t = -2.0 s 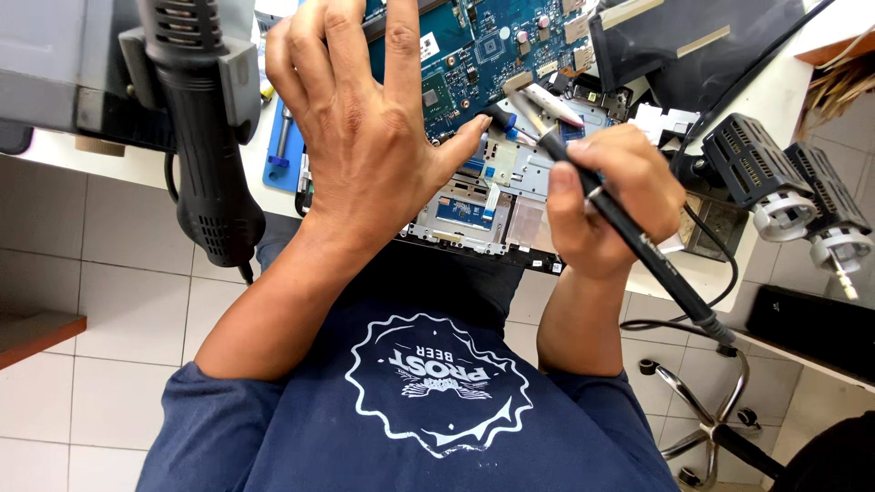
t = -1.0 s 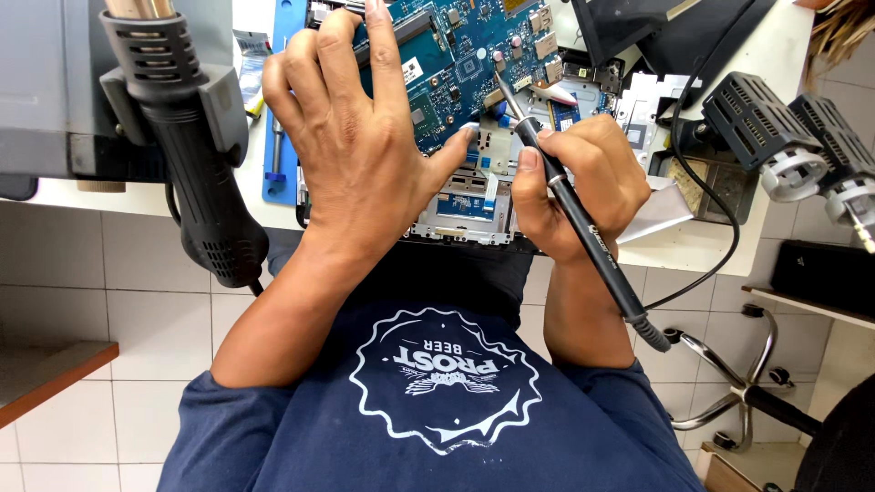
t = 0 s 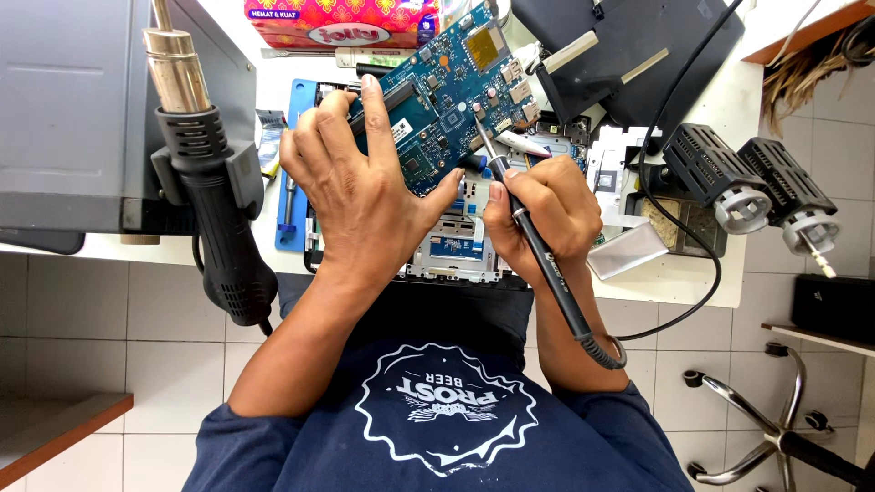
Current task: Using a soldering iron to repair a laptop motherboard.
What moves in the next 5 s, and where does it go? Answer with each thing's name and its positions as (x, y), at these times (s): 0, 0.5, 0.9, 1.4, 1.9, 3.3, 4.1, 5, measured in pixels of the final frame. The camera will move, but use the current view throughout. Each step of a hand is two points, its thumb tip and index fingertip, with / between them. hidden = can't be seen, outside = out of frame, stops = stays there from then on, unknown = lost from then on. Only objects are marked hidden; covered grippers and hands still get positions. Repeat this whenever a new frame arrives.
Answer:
blue laptop motherboard: (424, 113) (421, 113) (421, 115) (434, 160) (436, 190) (431, 202) stops
black soldering iron: (533, 239) (531, 238) (535, 233) (641, 225) (638, 205) (643, 188) (636, 209) (636, 211)
clear flux syringe with green label: hidden hidden hidden (372, 118) (372, 118) (379, 114) (454, 185) (448, 183)
left hand: (459, 163)/(367, 82) (460, 161)/(364, 83) (462, 162)/(363, 83) (463, 211)/(394, 100) (450, 246)/(420, 155) (401, 109)/(372, 116) (420, 148)/(463, 179) (437, 157)/(458, 190)
right hand: (497, 184)/(506, 181) (496, 184)/(505, 181) (501, 186)/(509, 183) (602, 178)/(613, 172) (598, 161)/(605, 150) (615, 154)/(615, 149) (586, 173)/(582, 178) (585, 177)/(582, 181)

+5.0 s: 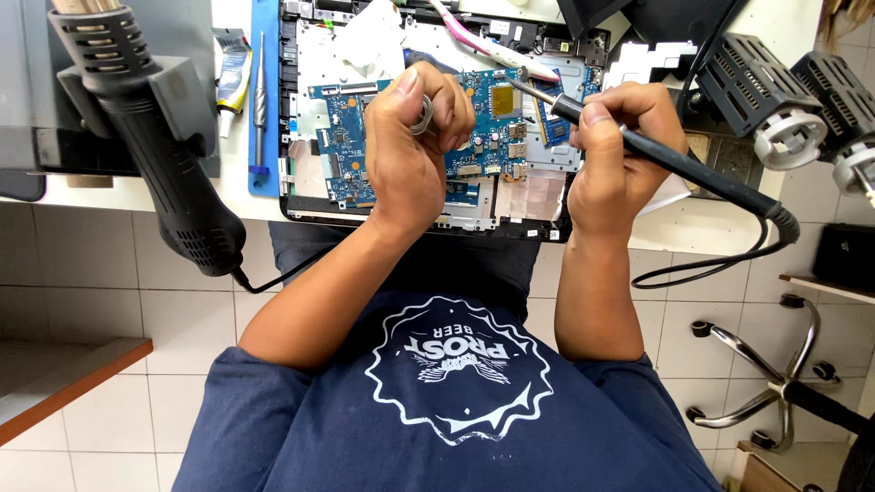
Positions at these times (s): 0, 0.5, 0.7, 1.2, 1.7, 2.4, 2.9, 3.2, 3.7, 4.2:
black soldering iron: (654, 150) (654, 155) (657, 158) (664, 160) (668, 160) (667, 160) (671, 159) (664, 158) (658, 158) (646, 169)
clear flux syringe with green label: (425, 116) (426, 118) (434, 122) hidden hidden hidden hidden hidden hidden (450, 109)
left hand: (413, 84)/(440, 127) (417, 85)/(441, 128) (426, 89)/(449, 129) (489, 92)/(495, 145) (518, 92)/(506, 147) (519, 97)/(508, 150) (528, 92)/(514, 148) (511, 94)/(502, 149) (498, 94)/(492, 149) (450, 108)/(484, 92)
right hand: (595, 109)/(592, 115) (597, 112)/(592, 115) (601, 114)/(598, 120) (609, 118)/(606, 121) (614, 119)/(610, 122) (616, 119)/(614, 122) (620, 117)/(615, 123) (614, 118)/(608, 121) (609, 118)/(605, 121) (591, 119)/(586, 122)

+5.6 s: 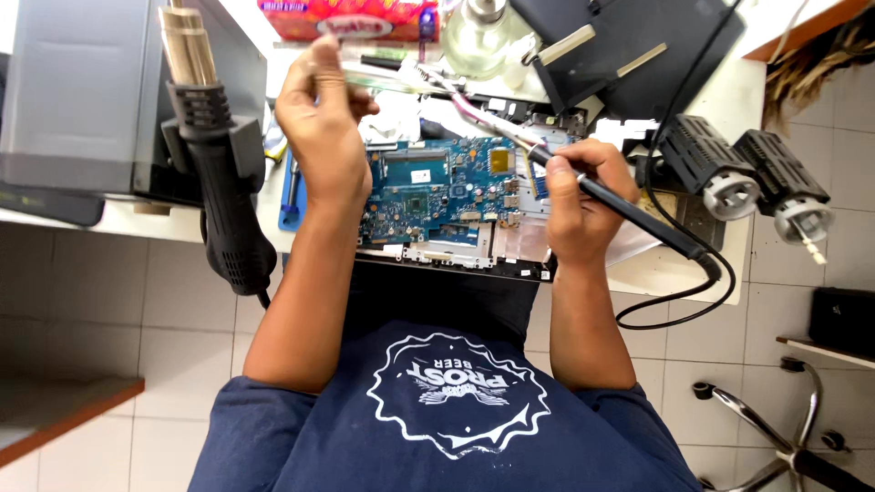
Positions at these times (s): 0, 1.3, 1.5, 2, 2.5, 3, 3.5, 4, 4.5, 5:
blue laptop motherboard: (424, 184) (424, 184) (433, 195) (433, 153) (403, 108) (404, 115) stops
black soldering iron: (608, 198) (620, 198) (620, 199) (642, 211) (592, 210) (581, 212) (576, 211) (576, 216) (577, 219) (582, 221)
clear flux syringe with green label: (369, 75) (391, 104) (391, 104) (391, 104) hidden hidden hidden hidden hidden hidden
left hand: (325, 50)/(346, 47) (445, 246)/(425, 136) (459, 251)/(435, 130) (451, 207)/(398, 92) (437, 162)/(351, 70) (440, 166)/(358, 72) stops
right hand: (558, 160)/(559, 159) (578, 160)/(578, 159) (580, 161)/(581, 161) (606, 180)/(604, 171) (529, 162)/(532, 160) (523, 170)/(532, 165) (520, 169)/(528, 166) (520, 173)/(524, 170) stops

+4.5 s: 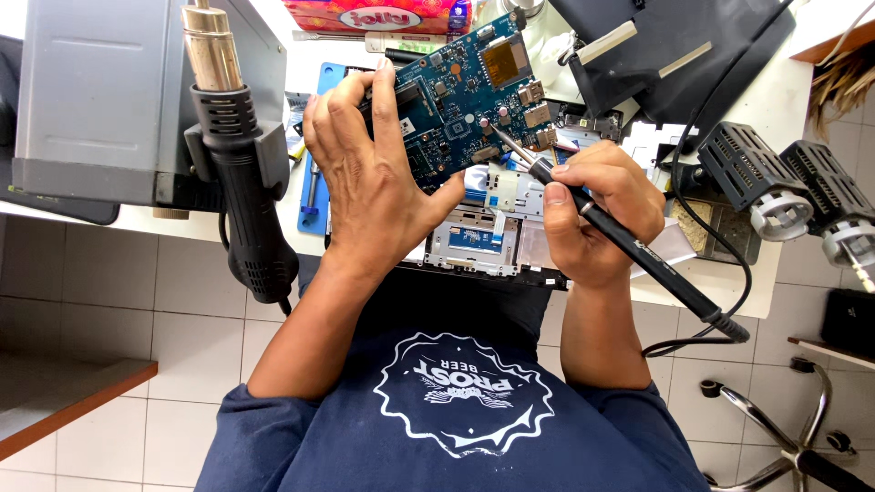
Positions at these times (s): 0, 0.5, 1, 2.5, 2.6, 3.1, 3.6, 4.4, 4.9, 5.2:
blue laptop motherboard: (439, 115) (442, 112) (445, 109) (451, 97) (452, 94) (455, 92) (456, 94) stops
black soldering iron: (615, 231) (621, 234) (627, 233) (566, 235) (566, 234) (567, 237) (567, 236) (596, 239) (587, 233) (570, 237)
left hand: (462, 164)/(387, 66) (464, 165)/(388, 64) (467, 165)/(385, 63) (489, 147)/(394, 47) (489, 149)/(394, 48) (488, 139)/(396, 39) (490, 138)/(396, 36) (492, 141)/(398, 35) (490, 146)/(394, 36) (495, 151)/(406, 47)
right hand: (556, 181)/(560, 177) (559, 183)/(562, 177) (565, 184)/(567, 178) (529, 182)/(534, 174) (529, 181)/(534, 175) (530, 183)/(535, 175) (532, 183)/(538, 174) (557, 188)/(562, 177) (549, 180)/(558, 169) (539, 177)/(545, 170)

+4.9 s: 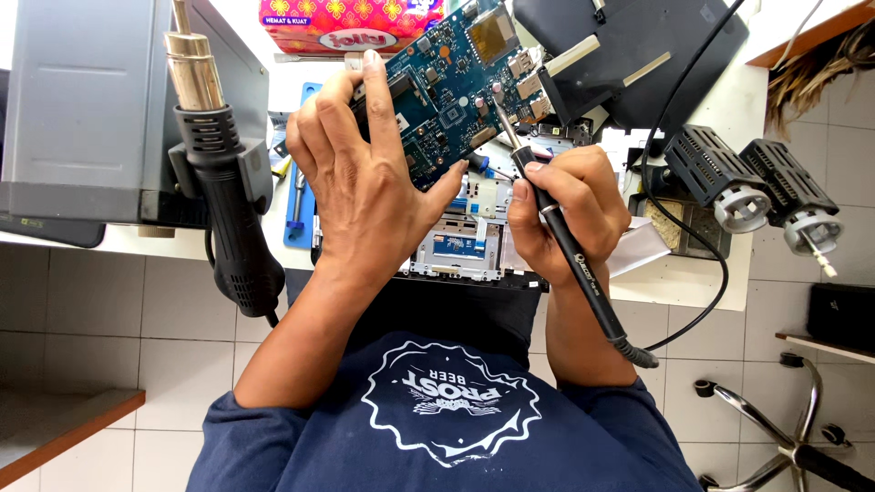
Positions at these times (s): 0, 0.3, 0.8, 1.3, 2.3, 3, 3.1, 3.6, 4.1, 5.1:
black soldering iron: (561, 232) (546, 237) (541, 241) (541, 238) (542, 240) (640, 221) (637, 224) (628, 223) stops
left hand: (467, 156)/(369, 55) (472, 160)/(381, 65) (468, 156)/(374, 66) (464, 153)/(372, 60) (464, 153)/(377, 61) (457, 167)/(397, 63) (451, 172)/(399, 70) stops
right hand: (522, 183)/(530, 173) (512, 182)/(518, 175) (510, 187)/(514, 182) (509, 184)/(513, 176) (510, 186)/(514, 181) (589, 179)/(592, 176) (581, 180)/(582, 176) (568, 175)/(571, 172) stops

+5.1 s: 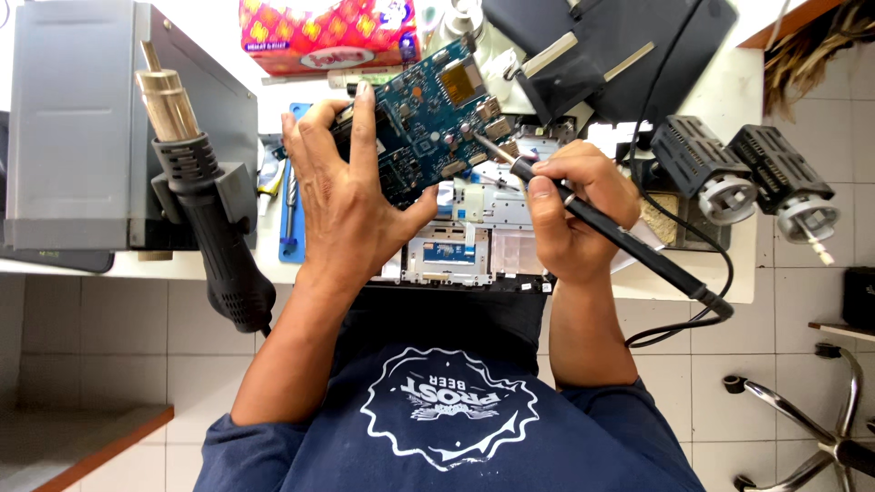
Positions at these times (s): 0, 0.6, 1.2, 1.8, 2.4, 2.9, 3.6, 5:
blue laptop motherboard: (405, 133) (393, 136) (399, 139) (397, 141) (396, 140) (411, 139) (555, 146) (540, 184)
black soldering iron: (602, 223) (596, 227) (598, 231) (594, 235) (588, 231) (605, 242) (810, 307) (724, 226)
left hand: (430, 181)/(365, 90) (427, 187)/(360, 92) (427, 189)/(359, 98) (427, 184)/(357, 94) (430, 186)/(354, 97) (444, 190)/(376, 100) (539, 213)/(542, 96) (530, 245)/(539, 132)
right hand: (540, 178)/(543, 175) (535, 178)/(531, 177) (535, 186)/(534, 184) (532, 185)/(534, 181) (530, 186)/(534, 183) (570, 205)/(581, 198) (800, 276)/(790, 266) (691, 191)/(738, 187)

